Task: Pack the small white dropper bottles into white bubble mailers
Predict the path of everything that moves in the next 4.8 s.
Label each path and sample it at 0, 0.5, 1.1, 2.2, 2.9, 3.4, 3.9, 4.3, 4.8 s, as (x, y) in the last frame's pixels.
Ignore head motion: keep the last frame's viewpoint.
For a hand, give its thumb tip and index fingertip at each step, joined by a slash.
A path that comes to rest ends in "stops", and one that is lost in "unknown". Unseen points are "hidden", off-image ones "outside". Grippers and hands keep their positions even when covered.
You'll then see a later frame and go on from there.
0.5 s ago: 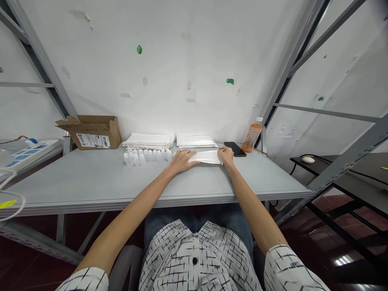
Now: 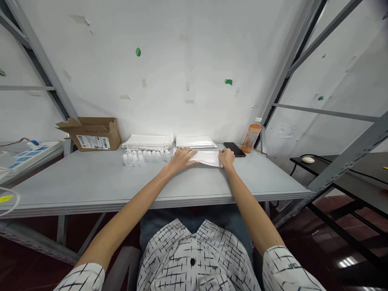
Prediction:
white bubble mailer: (200, 158) (202, 145) (201, 141) (205, 144) (170, 125) (157, 139) stops
small white dropper bottle: hidden hidden hidden hidden (206, 154) (205, 154) (209, 153) (215, 150) (216, 150)
left hand: (198, 161)/(196, 153) (197, 147)/(192, 142) (194, 142)/(189, 138) (188, 139)/(188, 140) (160, 122)/(161, 119) (155, 136)/(149, 139) (173, 126)/(171, 123) (205, 155)/(205, 152) (202, 156)/(202, 156)
right hand: (221, 151)/(220, 153) (215, 153)/(213, 153) (210, 155)/(206, 151) (205, 158)/(205, 157) (204, 157)/(207, 159) (205, 158)/(207, 159) (209, 156)/(212, 151) (214, 154)/(216, 151) (215, 153)/(213, 151)

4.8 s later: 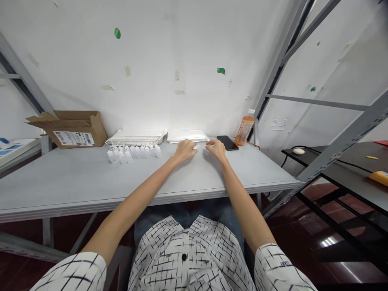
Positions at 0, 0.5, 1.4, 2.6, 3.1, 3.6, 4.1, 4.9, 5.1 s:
small white dropper bottle: (209, 144) (201, 149) (194, 151) (192, 152) (190, 150) stops
left hand: (194, 150)/(194, 150) (186, 154)/(187, 154) (192, 154)/(190, 155) (196, 154)/(193, 153) (195, 155)/(191, 154) (195, 156)/(193, 152) (195, 158)/(194, 156) (195, 159)/(189, 158) (196, 159)/(190, 158)
right hand: (208, 147)/(206, 145) (201, 153)/(197, 144) (193, 158)/(195, 152) (191, 158)/(191, 159) (192, 149)/(192, 146) (187, 149)/(190, 151) (186, 149)/(192, 152) (192, 151)/(193, 152) (192, 151)/(192, 153)

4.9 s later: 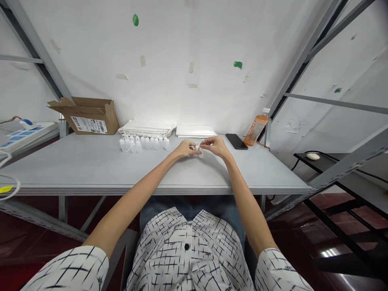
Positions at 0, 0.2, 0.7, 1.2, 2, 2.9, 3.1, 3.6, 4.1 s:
small white dropper bottle: (197, 147) (197, 148) (197, 148) (197, 148) (200, 149) (202, 154) (202, 154) (190, 155) (152, 149)
left hand: (203, 154)/(197, 153) (204, 154)/(198, 153) (204, 154)/(197, 154) (204, 155)/(197, 155) (204, 155)/(200, 154) (205, 153)/(201, 152) (206, 153)/(202, 152) (185, 138)/(183, 138) (117, 113)/(118, 121)
right hand: (201, 146)/(201, 148) (201, 146)/(201, 148) (200, 145)/(201, 147) (198, 145)/(199, 145) (201, 145)/(202, 148) (199, 145)/(202, 148) (198, 145)/(203, 148) (188, 148)/(192, 151) (151, 142)/(154, 144)

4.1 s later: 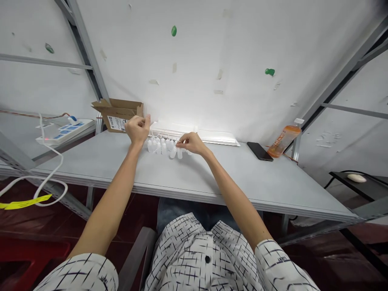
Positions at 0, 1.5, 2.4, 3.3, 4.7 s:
small white dropper bottle: (179, 152) (174, 150) (187, 147) stops
left hand: (149, 115)/(148, 123) (149, 113)/(149, 126) (219, 143)/(211, 148) (223, 157)/(217, 162) (217, 157)/(211, 163)
right hand: (177, 145)/(179, 147) (173, 142)/(173, 144) (233, 140)/(232, 142) (247, 148)/(252, 148) (249, 150)/(261, 151)

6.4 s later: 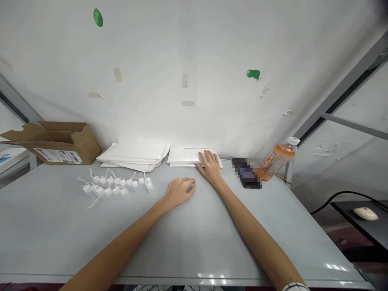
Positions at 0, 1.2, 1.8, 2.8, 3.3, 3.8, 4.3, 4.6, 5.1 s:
white bubble mailer: (192, 156) (195, 162) (195, 163) (210, 164) (200, 191) (200, 189) (196, 187) (196, 186) (195, 175)
left hand: (193, 186)/(194, 186) (193, 184)/(192, 187) (193, 183)/(192, 188) (192, 185)/(194, 186) (199, 209)/(203, 178) (199, 200)/(200, 179) (199, 201)/(198, 179) (197, 196)/(198, 179) (201, 186)/(197, 172)
right hand: (197, 164)/(199, 154) (215, 174)/(207, 161) (213, 178)/(207, 172) (217, 169)/(217, 165) (212, 179)/(216, 187) (221, 167)/(218, 177) (222, 165)/(219, 177) (220, 174)/(219, 176) (222, 184)/(224, 176)

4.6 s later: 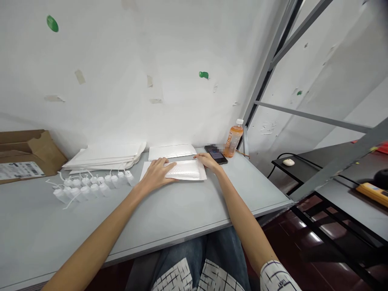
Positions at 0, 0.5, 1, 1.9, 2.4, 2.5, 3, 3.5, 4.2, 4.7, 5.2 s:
white bubble mailer: (175, 170) (173, 159) (168, 154) (157, 151) (152, 144) (144, 138) (111, 147) (114, 153) (108, 153) stops
small white dropper bottle: hidden hidden hidden (188, 162) (189, 165) (190, 165) (189, 165) (188, 165) (183, 167) (177, 170) (175, 174)
left hand: (178, 177)/(177, 165) (179, 167)/(175, 158) (175, 162)/(166, 154) (164, 158)/(158, 150) (158, 149)/(154, 141) (153, 143)/(148, 136) (113, 151)/(113, 142) (120, 155)/(117, 155) (169, 171)/(170, 166) (174, 178)/(172, 170) (169, 178)/(169, 174)
right hand: (195, 156)/(194, 159) (197, 164)/(198, 157) (191, 166)/(190, 158) (190, 167)/(191, 163) (190, 166)/(189, 163) (190, 166)/(189, 163) (189, 166)/(189, 163) (188, 170)/(188, 163) (182, 172)/(182, 166) (173, 173)/(174, 169) (184, 168)/(181, 166)

